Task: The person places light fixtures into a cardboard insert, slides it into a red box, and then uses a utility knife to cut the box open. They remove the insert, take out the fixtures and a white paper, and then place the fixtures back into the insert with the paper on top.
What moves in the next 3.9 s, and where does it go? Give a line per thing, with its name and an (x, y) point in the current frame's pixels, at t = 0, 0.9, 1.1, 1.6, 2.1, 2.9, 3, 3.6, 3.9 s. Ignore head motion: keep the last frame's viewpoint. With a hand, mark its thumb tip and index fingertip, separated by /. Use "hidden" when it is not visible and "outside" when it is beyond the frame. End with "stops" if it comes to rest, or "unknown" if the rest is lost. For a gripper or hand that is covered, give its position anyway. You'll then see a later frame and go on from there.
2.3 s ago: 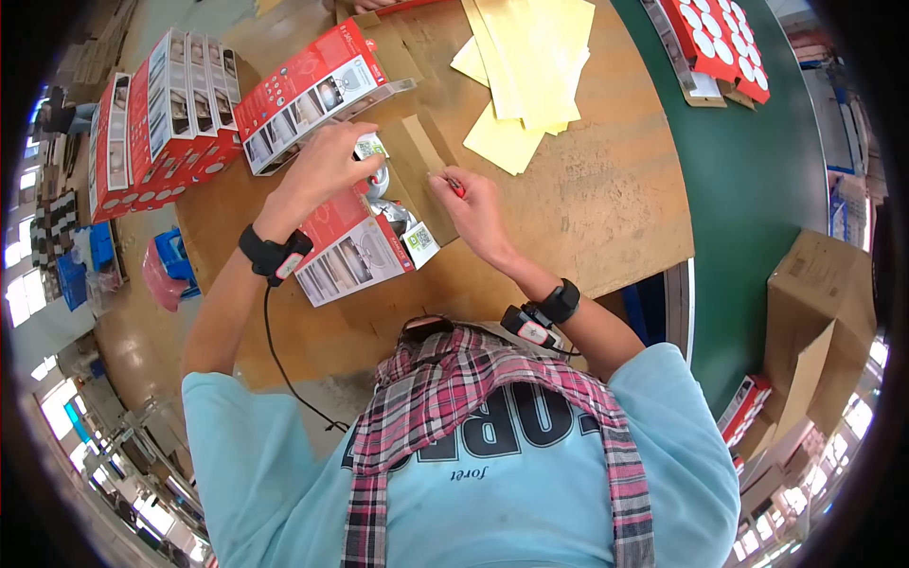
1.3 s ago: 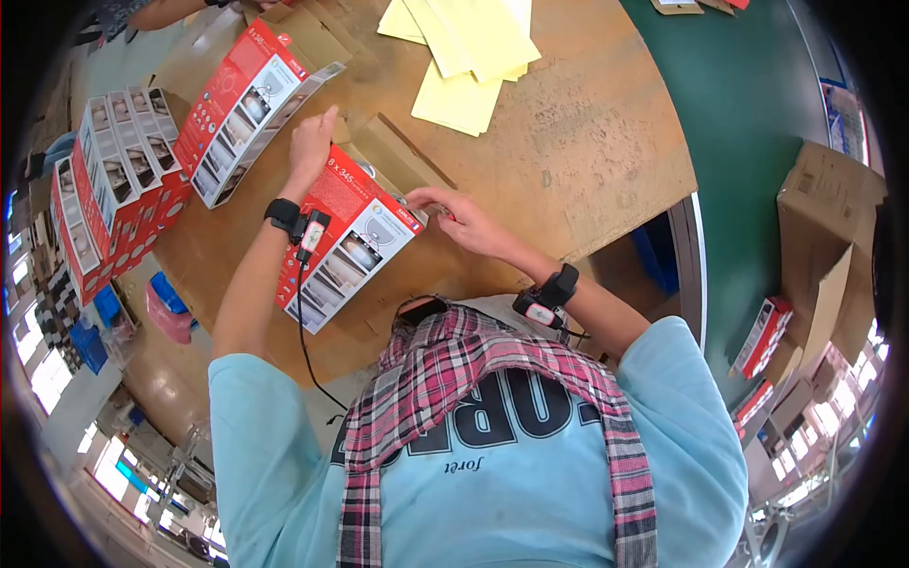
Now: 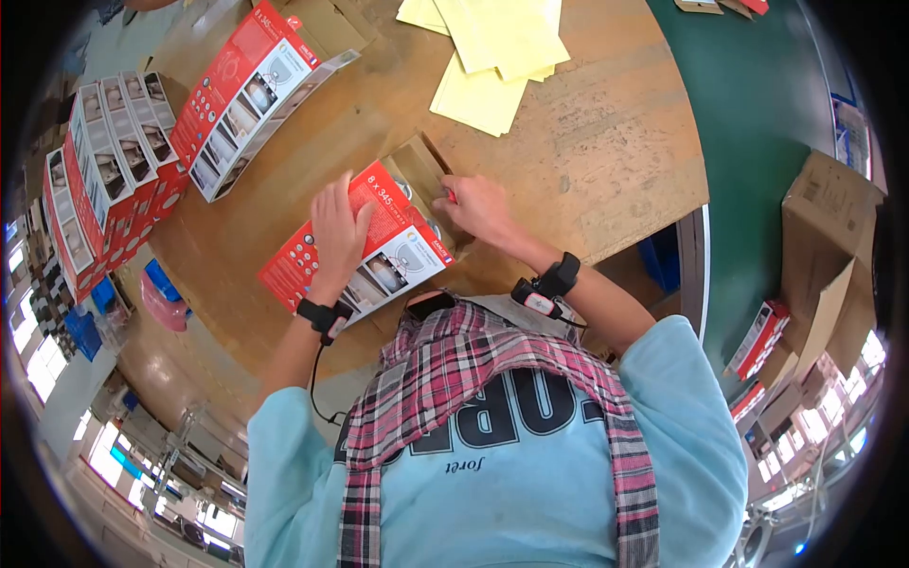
red product box: (355, 248) (356, 277) (358, 275) (360, 285) stops
cardboard insert with light fixtures: (423, 203) (458, 180) (480, 161) (492, 162) stops
red utility knife: (450, 196) (545, 130) (569, 114) (572, 122) stops
white paper sheet: hidden (417, 203) (433, 189) (466, 197) stops
left hand: (372, 200)/(351, 176) (345, 232)/(331, 212) (344, 224)/(331, 205) (466, 148)/(467, 138) (479, 108)/(476, 101) (465, 112)/(465, 108) (467, 114)/(469, 110) (478, 112)/(479, 104) (468, 117)/(473, 111)
right hand: (437, 207)/(449, 200) (525, 136)/(541, 133) (552, 121)/(565, 119) (551, 117)/(568, 123) (551, 118)/(562, 122) stops

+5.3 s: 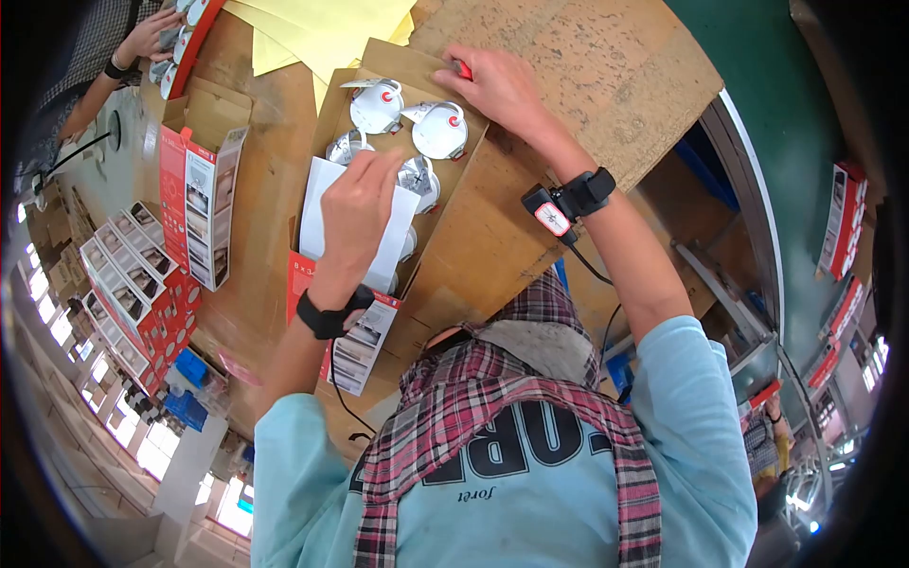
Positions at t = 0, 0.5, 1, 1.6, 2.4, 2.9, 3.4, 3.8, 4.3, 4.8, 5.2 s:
red utility knife: (462, 68) (461, 68) (461, 68) (461, 68) (461, 66) (495, 105) (422, 180) (382, 227) (347, 269) stops
left hand: (392, 169)/(395, 153) (412, 149)/(413, 129) (421, 155)/(415, 146) (425, 149)/(413, 151) (425, 147)/(412, 151) (439, 160)/(411, 145) (437, 190)/(405, 159) (358, 327)/(327, 310) (297, 333)/(287, 331) (315, 307)/(310, 305) (318, 306)/(312, 302)
right hand: (438, 78)/(452, 71) (437, 76)/(453, 70) (437, 76)/(453, 68) (437, 76)/(449, 65) (435, 72)/(450, 63) (481, 110)/(491, 96) (448, 137)/(468, 114) (415, 205)/(427, 182) (332, 290)/(347, 262) stops

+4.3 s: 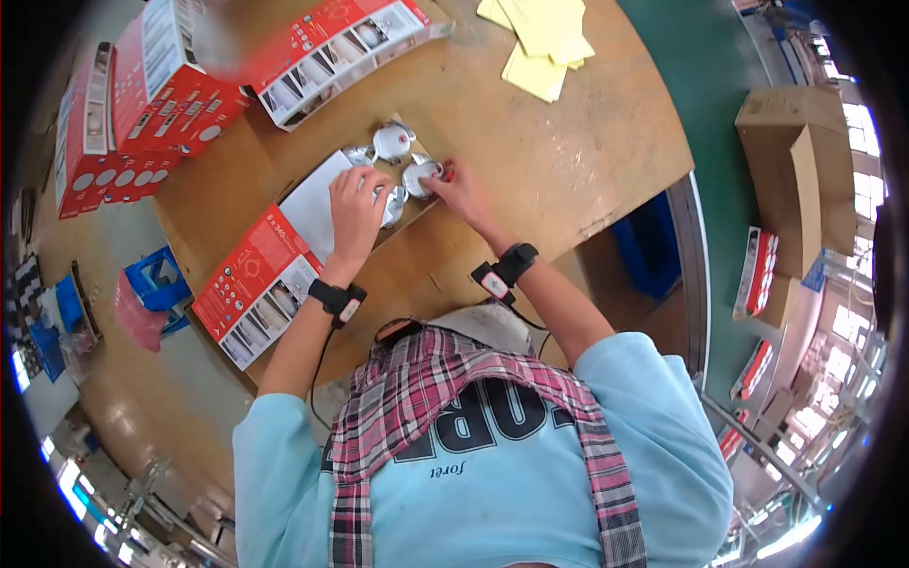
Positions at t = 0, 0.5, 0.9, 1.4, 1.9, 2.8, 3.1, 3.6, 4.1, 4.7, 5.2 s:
left hand: (390, 190)/(384, 180) (408, 184)/(404, 179) (410, 186)/(406, 179) (409, 183)/(405, 178) (407, 183)/(402, 179) (406, 183)/(401, 181) (405, 182)/(403, 179) (405, 181)/(404, 180) (411, 188)/(408, 177) (417, 200)/(409, 180) (418, 193)/(410, 179)

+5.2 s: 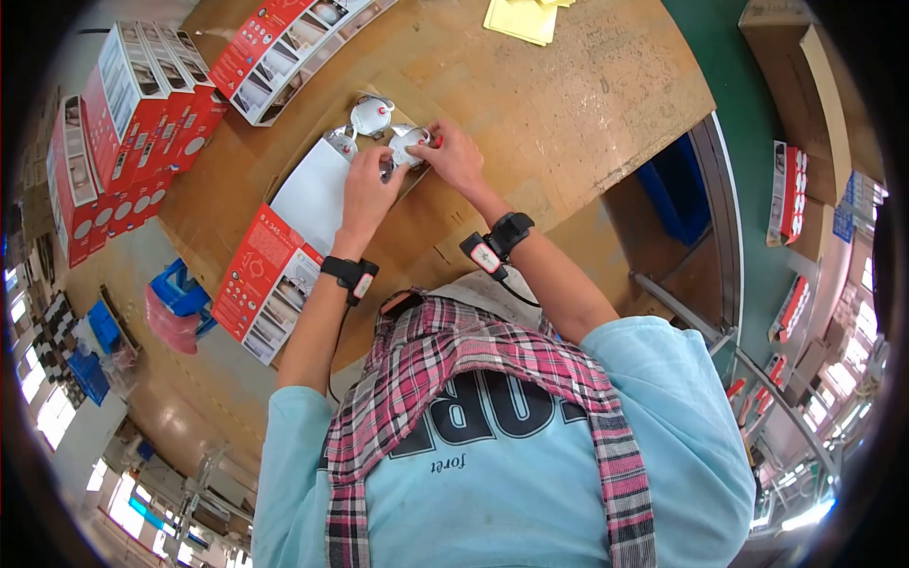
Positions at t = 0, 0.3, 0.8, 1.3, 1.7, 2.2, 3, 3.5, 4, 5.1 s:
cardboard insert with light fixtures: (352, 172) (352, 172) (352, 172) (352, 172) (352, 172) (352, 172) (352, 175) (357, 180) (339, 195) (339, 195)
red utility knife: (436, 141) (439, 141) (438, 141) (439, 141) (439, 142) (439, 142) (440, 144) (449, 145) hidden (552, 124)
white paper sheet: (315, 196) (315, 196) (315, 196) (315, 196) (315, 196) (315, 196) (332, 198) (342, 191) (341, 189) (469, 134)
left hand: (401, 165)/(390, 152) (392, 156)/(389, 146) (390, 159)/(387, 152) (384, 157)/(385, 151) (392, 159)/(386, 156) (390, 158)/(385, 159) (319, 179)/(309, 159) (292, 204)/(273, 189) (292, 205)/(275, 189) (319, 177)/(322, 167)

